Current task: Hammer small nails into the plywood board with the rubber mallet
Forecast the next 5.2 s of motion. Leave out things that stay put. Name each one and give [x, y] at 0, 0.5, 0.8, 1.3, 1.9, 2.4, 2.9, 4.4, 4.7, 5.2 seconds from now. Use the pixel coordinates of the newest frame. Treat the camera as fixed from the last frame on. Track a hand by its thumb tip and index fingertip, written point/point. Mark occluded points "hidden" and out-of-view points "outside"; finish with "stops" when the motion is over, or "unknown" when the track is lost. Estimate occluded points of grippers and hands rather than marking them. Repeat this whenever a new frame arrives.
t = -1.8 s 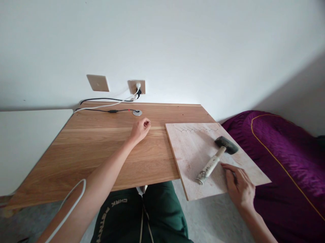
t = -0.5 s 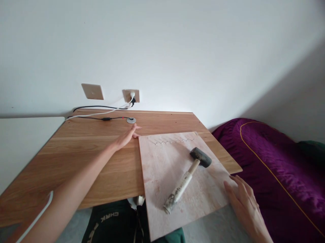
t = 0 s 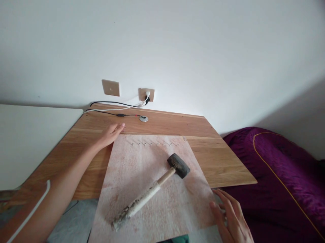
rubber mallet with white handle: [155, 187] [155, 188] [156, 190] [172, 197] stops
small metal nail: hidden hidden hidden hidden hidden [131, 143] [132, 144] [137, 155] stops
left hand: [126, 124]/[126, 129] [137, 142]/[138, 141] [136, 144]/[138, 143] [137, 144]/[137, 143] [130, 145]/[131, 145] [131, 146]/[134, 145] [133, 146]/[133, 145] [138, 143]/[139, 143] stops
right hand: [214, 204]/[213, 191] [184, 178]/[169, 169] [180, 177]/[165, 172] [193, 183]/[179, 178] [185, 143]/[184, 142] [176, 145]/[178, 146] [177, 144]/[178, 147] [181, 143]/[178, 143] [183, 137]/[181, 138] [160, 152]/[157, 154]

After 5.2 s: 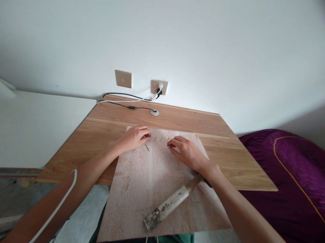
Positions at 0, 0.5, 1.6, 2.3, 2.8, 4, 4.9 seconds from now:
left hand: [150, 137]/[150, 139] [153, 139]/[152, 141] [153, 149]/[153, 149] [155, 138]/[157, 136] [154, 138]/[158, 139] [154, 138]/[158, 138] [156, 137]/[155, 140]
right hand: [171, 147]/[168, 149] [172, 147]/[169, 149] [169, 150]/[168, 149] [170, 139]/[170, 142] [170, 138]/[170, 141] [168, 143]/[163, 145] [162, 138]/[163, 142]

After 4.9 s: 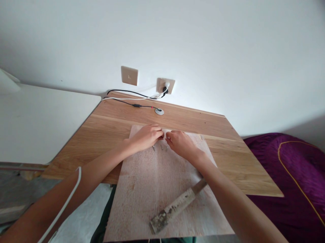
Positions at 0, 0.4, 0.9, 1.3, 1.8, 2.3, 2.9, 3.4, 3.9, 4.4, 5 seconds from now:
left hand: [162, 136]/[161, 140] [165, 138]/[161, 136] [167, 136]/[161, 138] [165, 166]/[157, 158] [167, 145]/[166, 147] [159, 133]/[160, 135] [160, 133]/[160, 136] [159, 133]/[160, 135] [158, 133]/[160, 135] [153, 141]/[154, 143] [136, 168]/[138, 161]
right hand: [168, 137]/[168, 142] [170, 138]/[168, 142] [173, 138]/[168, 140] [176, 138]/[172, 138] [180, 138]/[182, 143] [174, 150]/[174, 149] [186, 139]/[189, 144] [179, 146]/[176, 150] [191, 153]/[185, 154] [214, 155]/[210, 151] [230, 189]/[222, 179]

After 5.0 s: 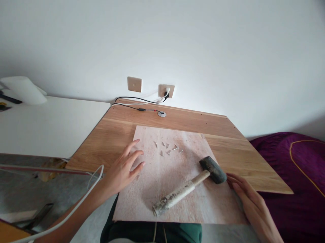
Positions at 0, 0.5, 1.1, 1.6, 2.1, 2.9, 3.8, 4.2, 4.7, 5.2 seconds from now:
plywood board: [172, 171] [139, 167] [126, 165] [126, 165] [126, 165] [160, 173] [170, 179] stops
rubber mallet with white handle: [191, 184] [191, 184] [191, 184] [191, 184] [191, 184] [191, 184] [191, 184] [190, 194] [209, 202] [226, 207]
left hand: [142, 162]/[143, 156] [107, 150]/[107, 145] [87, 149]/[85, 142] [73, 145]/[72, 142] [80, 145]/[76, 138] [122, 149]/[120, 146] [147, 157]/[150, 152] [160, 156]/[164, 156] [164, 146]/[166, 148] [168, 148]/[170, 149]
right hand: [231, 181]/[224, 174] [194, 178]/[187, 171] [186, 173]/[182, 166] [187, 173]/[183, 170] [185, 173]/[180, 169] [225, 177]/[219, 173] [225, 188]/[220, 179] [202, 191]/[195, 177] [205, 183]/[202, 189] [216, 190]/[211, 189]

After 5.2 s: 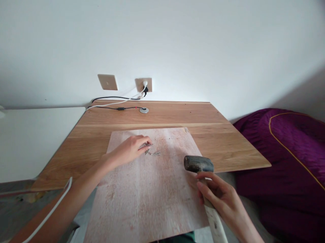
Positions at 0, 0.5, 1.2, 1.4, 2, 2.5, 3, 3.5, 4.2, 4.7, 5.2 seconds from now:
rubber mallet with white handle: [207, 197] [206, 186] [201, 185] [202, 186] [201, 186] [201, 186] [200, 185] [201, 185] [201, 186] [202, 186] hidden
small metal nail: hidden hidden hidden hidden hidden hidden hidden hidden [163, 161] [168, 145] [178, 132]
left hand: [149, 146]/[152, 147] [156, 157]/[157, 157] [158, 143]/[160, 144] [157, 148]/[159, 149] [161, 161]/[163, 162] [163, 154]/[165, 155] [164, 161]/[165, 162] [162, 163]/[166, 164] [163, 161]/[165, 162] [167, 148]/[169, 148] [177, 134]/[179, 135]
right hand: [197, 182]/[195, 180] [195, 165]/[203, 162] [192, 164]/[198, 162] [191, 164]/[197, 161] [191, 164]/[197, 162] [191, 165]/[197, 162] [191, 164]/[197, 162] [190, 165]/[197, 162] [190, 165]/[197, 162] [191, 162]/[198, 161] unknown

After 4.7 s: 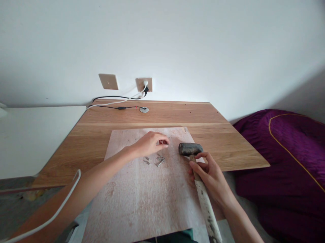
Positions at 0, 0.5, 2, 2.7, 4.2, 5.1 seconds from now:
rubber mallet with white handle: [200, 184] hidden [194, 158] [192, 159] [194, 160] [196, 159]
small metal nail: [168, 144] [178, 132] [177, 135] [178, 136] [176, 134] [176, 134]
left hand: [166, 147]/[169, 147] [177, 134]/[179, 134] [173, 135]/[178, 137] stops

